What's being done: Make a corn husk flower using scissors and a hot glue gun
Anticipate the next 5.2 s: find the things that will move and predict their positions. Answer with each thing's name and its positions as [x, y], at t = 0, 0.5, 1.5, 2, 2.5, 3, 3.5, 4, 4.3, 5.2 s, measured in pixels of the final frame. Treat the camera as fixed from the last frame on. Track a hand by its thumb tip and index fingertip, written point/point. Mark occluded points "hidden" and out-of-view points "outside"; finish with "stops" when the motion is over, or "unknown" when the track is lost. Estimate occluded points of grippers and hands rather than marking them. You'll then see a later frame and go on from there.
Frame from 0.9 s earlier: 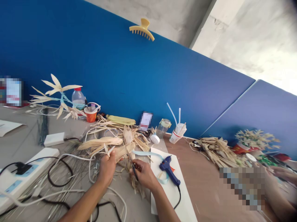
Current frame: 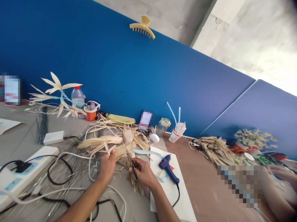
black-handled scissors: [132, 162] [131, 163] [131, 162] [131, 162] [142, 162] [142, 159] [150, 156] stops
wide corn husk piece: [123, 150] [123, 150] [122, 151] [121, 151] [121, 149] [121, 148] [129, 148] [128, 150] [129, 149] [131, 151]
husk flower sprig with blue-wrapped stem: [109, 149] [109, 150] [109, 150] [109, 150] [108, 149] [108, 149] [112, 151] [115, 151] stops
left hand: [116, 148]/[118, 149] [116, 148]/[119, 150] [116, 149]/[119, 150] [117, 149]/[119, 151] [118, 147]/[118, 146] [119, 147]/[119, 146] [125, 150]/[126, 148] [128, 154]/[125, 156] [128, 153]/[124, 156] [130, 155]/[126, 158]
right hand: [131, 169]/[128, 162] [130, 170]/[127, 163] [128, 169]/[127, 165] [131, 167]/[129, 164] [146, 163]/[148, 150] [146, 159]/[142, 154] [130, 151]/[128, 149] [130, 156]/[129, 159] [130, 156]/[131, 160] [131, 156]/[131, 157]

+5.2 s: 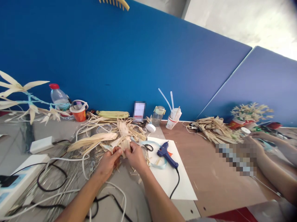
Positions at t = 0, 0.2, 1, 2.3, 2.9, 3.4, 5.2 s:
black-handled scissors: [146, 147] [146, 147] [146, 147] [146, 147] [146, 147] [146, 147] [140, 152]
wide corn husk piece: [124, 146] [124, 146] [124, 148] [130, 143] stops
narrow corn husk strip: hidden hidden hidden [118, 151] [125, 150] [127, 149] [122, 149]
right hand: [126, 150]/[126, 151] [126, 151]/[126, 153] [124, 151]/[125, 152] [132, 143]/[132, 138] [128, 148]/[127, 150] unknown

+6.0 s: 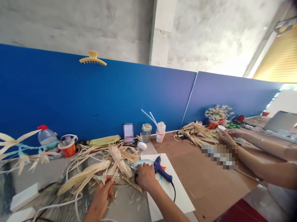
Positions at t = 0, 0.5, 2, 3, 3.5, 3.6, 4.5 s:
black-handled scissors: [136, 176] [138, 176] [130, 165] [128, 167] stops
husk flower sprig with blue-wrapped stem: [103, 179] [102, 180] [107, 181] [109, 181] [104, 179] [103, 179] [108, 182]
left hand: [114, 176]/[114, 182] [115, 177]/[113, 182] [119, 177]/[115, 184] [121, 179]/[118, 185] [117, 176]/[113, 177] [115, 176]/[114, 177] [120, 179]/[117, 183]
right hand: [139, 176]/[139, 170] [141, 179]/[140, 173] [124, 168]/[126, 161] unknown

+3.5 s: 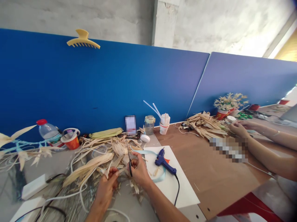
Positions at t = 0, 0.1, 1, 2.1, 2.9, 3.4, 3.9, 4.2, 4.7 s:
black-handled scissors: [130, 163] [130, 163] [131, 162] [129, 164] [128, 170] [126, 176] stops
husk flower sprig with blue-wrapped stem: [107, 173] [105, 173] [110, 175] [111, 173] [101, 174] stops
left hand: [119, 170]/[116, 170] [117, 170]/[116, 171] [122, 173]/[119, 176] [124, 173]/[123, 170] [113, 168]/[111, 170] stops
right hand: [128, 167]/[131, 154] [128, 167]/[131, 154] [126, 166]/[130, 156] [128, 168]/[130, 158] [127, 177]/[127, 174] [128, 186]/[134, 183] [127, 186]/[132, 184] [127, 186]/[132, 185] [128, 185]/[130, 186]

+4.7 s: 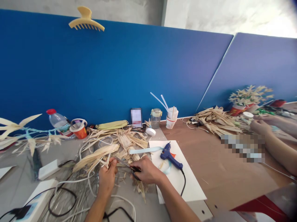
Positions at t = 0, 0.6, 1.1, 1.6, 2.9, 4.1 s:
black-handled scissors: [131, 167] [133, 168] [137, 171] [139, 171] [140, 173] [145, 156]
right hand: [133, 175]/[135, 176] [132, 178]/[133, 174] [138, 181]/[133, 177] [140, 180]/[136, 177] [142, 184]/[137, 179] [147, 158]/[146, 146]

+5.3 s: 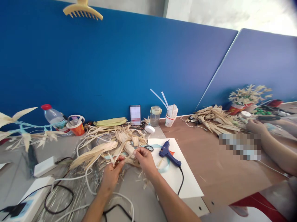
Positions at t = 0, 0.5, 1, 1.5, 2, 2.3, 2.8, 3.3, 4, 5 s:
husk flower sprig with blue-wrapped stem: [114, 162] [115, 161] [118, 161] [121, 160] [121, 159] [124, 161] stops
right hand: [134, 151]/[135, 154] [126, 158]/[128, 161] [131, 156]/[133, 157] [137, 157]/[136, 158] [131, 154]/[132, 156] [130, 155]/[130, 158] [128, 158]/[130, 161] [129, 156]/[131, 162] [130, 156]/[134, 163] [128, 156]/[131, 164]

